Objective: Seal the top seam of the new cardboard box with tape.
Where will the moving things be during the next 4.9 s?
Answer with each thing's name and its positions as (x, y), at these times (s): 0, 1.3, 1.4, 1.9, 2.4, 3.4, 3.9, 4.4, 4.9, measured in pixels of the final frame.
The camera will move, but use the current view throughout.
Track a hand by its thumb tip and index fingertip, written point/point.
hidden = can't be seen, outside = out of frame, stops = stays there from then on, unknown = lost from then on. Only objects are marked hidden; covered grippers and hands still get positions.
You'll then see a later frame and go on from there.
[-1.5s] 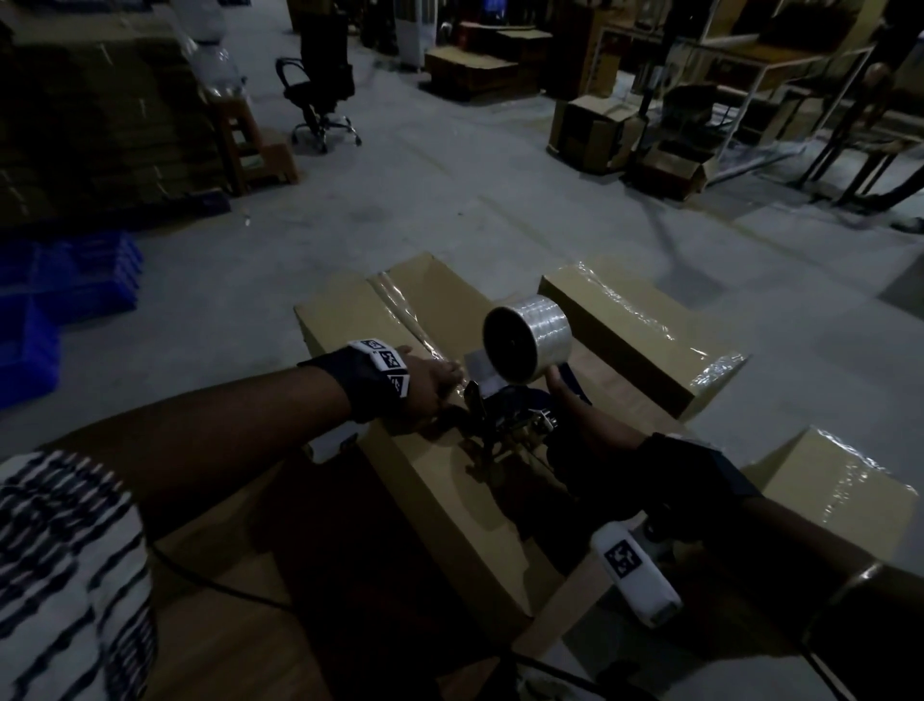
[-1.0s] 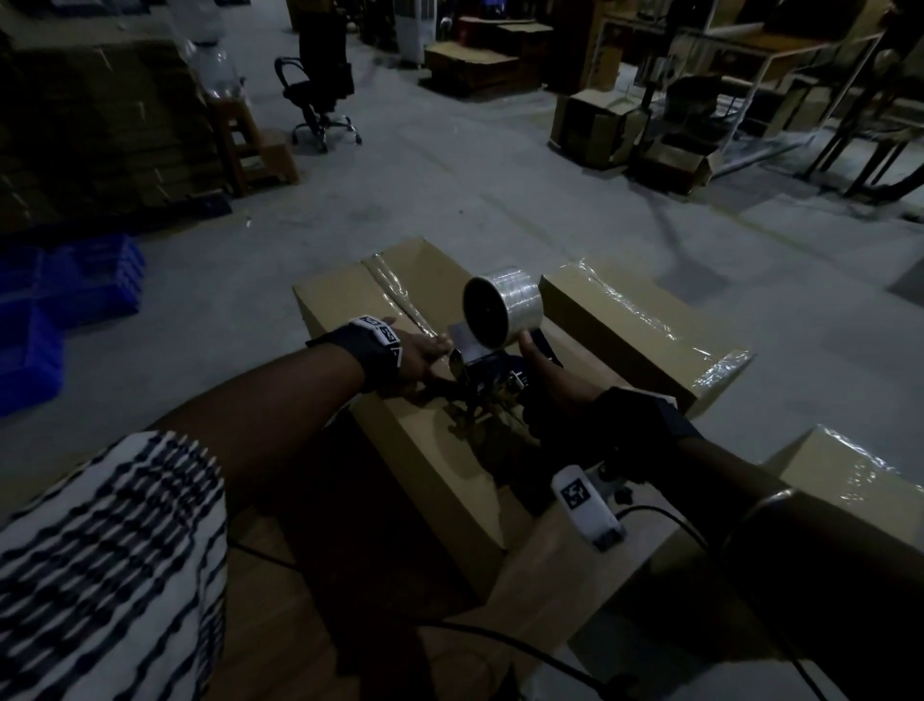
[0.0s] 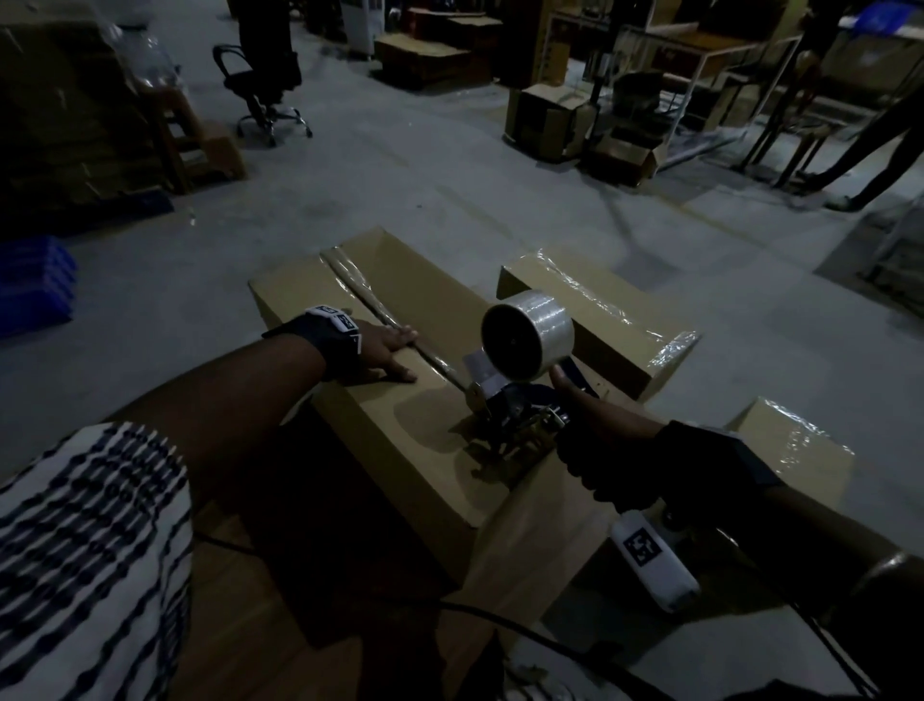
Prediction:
handheld tape dispenser with clear tape roll: (524, 380) (484, 333) (491, 341) (533, 358) (553, 390) (544, 361) (565, 372) (579, 392) (574, 408)
long brown cardboard box: (404, 383) (462, 323) (455, 327) (471, 349) (471, 359) (521, 315) (541, 314) (554, 324) (608, 320)
left hand: (412, 380)/(413, 331) (449, 395)/(436, 363) (446, 401)/(430, 365) (465, 407)/(449, 351) (458, 396)/(442, 331) (466, 384)/(479, 353) (467, 371)/(465, 347) (472, 372)/(470, 339) (504, 358)/(505, 335)
right hand: (549, 370)/(543, 457) (505, 318)/(505, 398) (512, 324)/(520, 402) (558, 346)/(556, 429) (580, 394)/(562, 450) (567, 350)/(540, 412) (588, 365)/(566, 429) (606, 384)/(587, 456) (610, 403)/(568, 456)

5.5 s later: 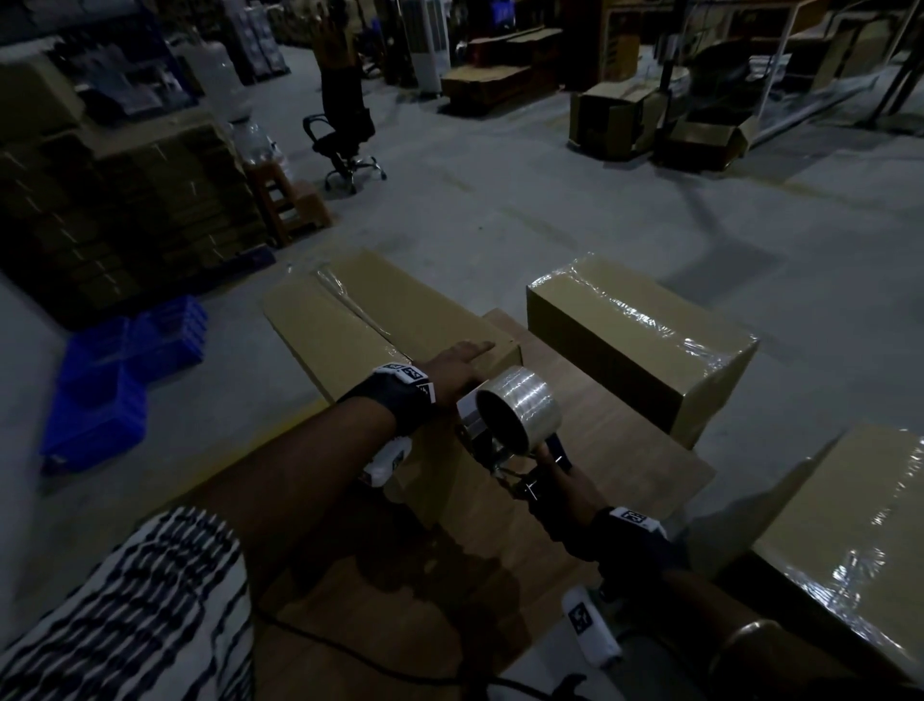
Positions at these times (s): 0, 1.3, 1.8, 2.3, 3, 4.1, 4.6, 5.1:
handheld tape dispenser with clear tape roll: (513, 441) (576, 428) (585, 414) (569, 388) (392, 380) (365, 350) (372, 374) (334, 417)
long brown cardboard box: (393, 366) (390, 362) (394, 361) (410, 384) (413, 402) (399, 394) stops
left hand: (480, 399)/(499, 371) (469, 385)/(507, 353) (456, 393)/(427, 363) (444, 425)/(441, 380) (375, 480)/(389, 436) (285, 404)/(306, 403) (280, 413)/(317, 426) (273, 461)/(275, 473)
right hand: (533, 437)/(519, 486) (599, 420)/(577, 481) (604, 404)/(582, 467) (596, 381)/(569, 452) (409, 360)/(422, 447) (379, 308)/(386, 398) (396, 338)/(410, 426) (347, 382)/(382, 466)

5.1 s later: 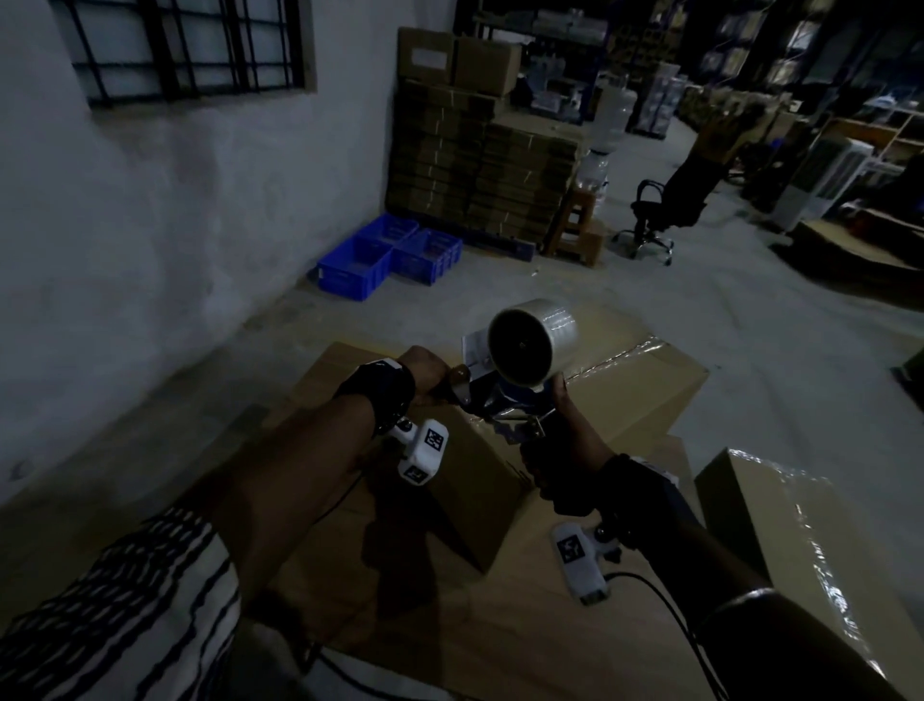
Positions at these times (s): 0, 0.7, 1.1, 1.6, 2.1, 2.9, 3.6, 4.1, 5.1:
handheld tape dispenser with clear tape roll: (520, 387) (484, 380) (465, 367) (470, 369) (474, 376) (474, 374) (485, 390) (515, 419) (510, 410)
left hand: (450, 379)/(445, 387) (432, 354)/(412, 369) (424, 352)/(406, 368) (417, 348)/(403, 367) (411, 358)/(399, 368) (429, 347)/(413, 370) (434, 363)/(420, 376) (442, 361)/(424, 378) (441, 392)/(466, 371)
right hand: (551, 374)/(515, 449) (514, 368)/(471, 429) (493, 353)/(452, 384) (500, 358)/(466, 397) (497, 363)/(465, 408) (501, 362)/(460, 400) (509, 375)/(479, 418) (544, 410)/(558, 488) (541, 400)/(541, 477)

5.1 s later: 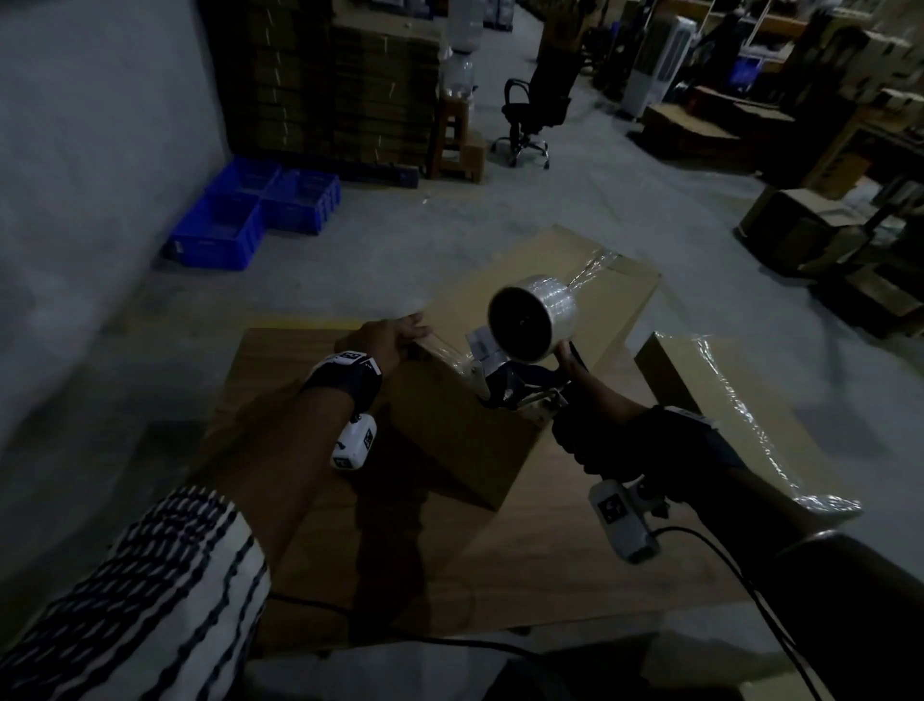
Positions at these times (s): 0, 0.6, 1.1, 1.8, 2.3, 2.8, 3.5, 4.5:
handheld tape dispenser with clear tape roll: (527, 363) (555, 388) (557, 390) (601, 415) (609, 418) (617, 421) (627, 445) (641, 460)
long brown cardboard box: (523, 351) (525, 353) (526, 354) (556, 349) (568, 352) (572, 347) stops
left hand: (413, 357)/(434, 328) (455, 385)/(457, 327) (459, 390)/(467, 381) (466, 390)/(477, 368) (491, 412)/(489, 391) (482, 404)/(513, 388) (499, 405)/(500, 385) (517, 408)/(509, 388)
right hand: (556, 345)/(581, 423) (584, 373)/(602, 456) (591, 368)/(600, 465) (637, 403)/(592, 469) unknown

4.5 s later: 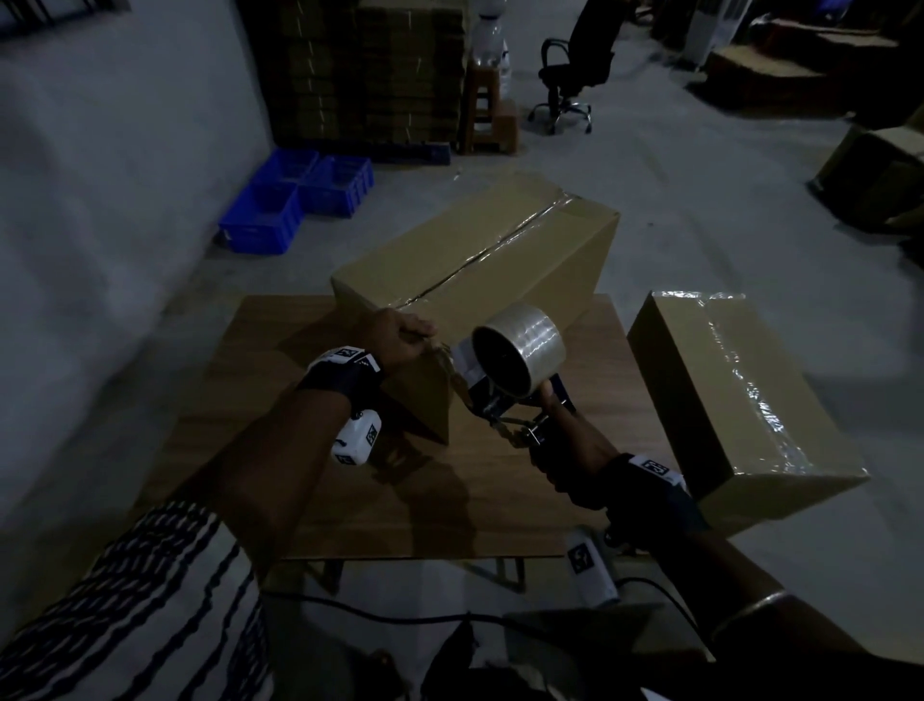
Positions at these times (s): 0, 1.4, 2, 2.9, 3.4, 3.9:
handheld tape dispenser with clear tape roll: (511, 390) (522, 383) (512, 391) (554, 416) (557, 398) (555, 367)
left hand: (433, 351)/(431, 334) (466, 358)/(477, 336) (466, 362)/(477, 346) (469, 363)/(479, 357) (493, 334)/(506, 310) (448, 369)/(475, 327)
right hand: (541, 383)/(506, 412) (553, 379)/(523, 431) (540, 384)/(518, 414) (577, 411)/(554, 471) (582, 391)/(553, 452) (585, 362)/(575, 439)

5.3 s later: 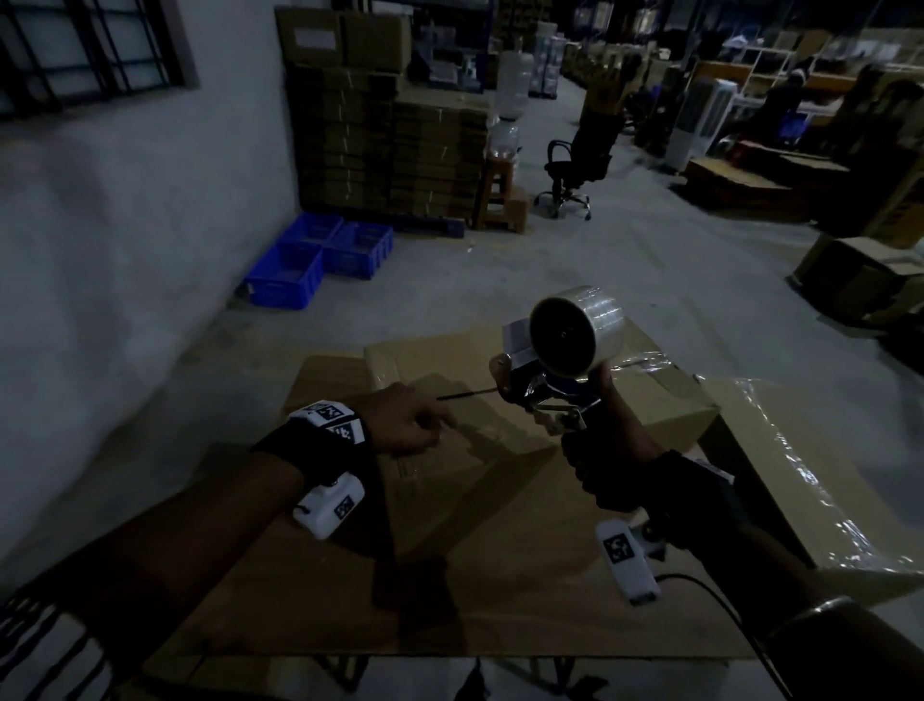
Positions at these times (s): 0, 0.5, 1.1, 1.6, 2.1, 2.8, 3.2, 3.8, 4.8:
handheld tape dispenser with clear tape roll: (564, 379) (693, 321) (777, 301) (769, 304) (722, 305) (690, 313) (690, 312) (689, 314) (713, 334)
long brown cardboard box: (527, 419) (538, 434) (571, 398) stops
left hand: (439, 434)/(456, 425) (597, 297)/(598, 309) (678, 294)/(688, 298) (675, 309)/(683, 317) (639, 308)/(635, 314) (615, 303)/(614, 305) (612, 312)/(604, 312) (626, 320)/(597, 317) (628, 328)/(633, 327)
right hand: (596, 363)/(561, 430) (731, 293)/(694, 364) (828, 286)/(741, 347) (805, 297)/(757, 353) (752, 293)/(696, 335) (722, 303)/(685, 323) (716, 294)/(684, 311) (712, 310)/(696, 313) (752, 315)/(701, 342)

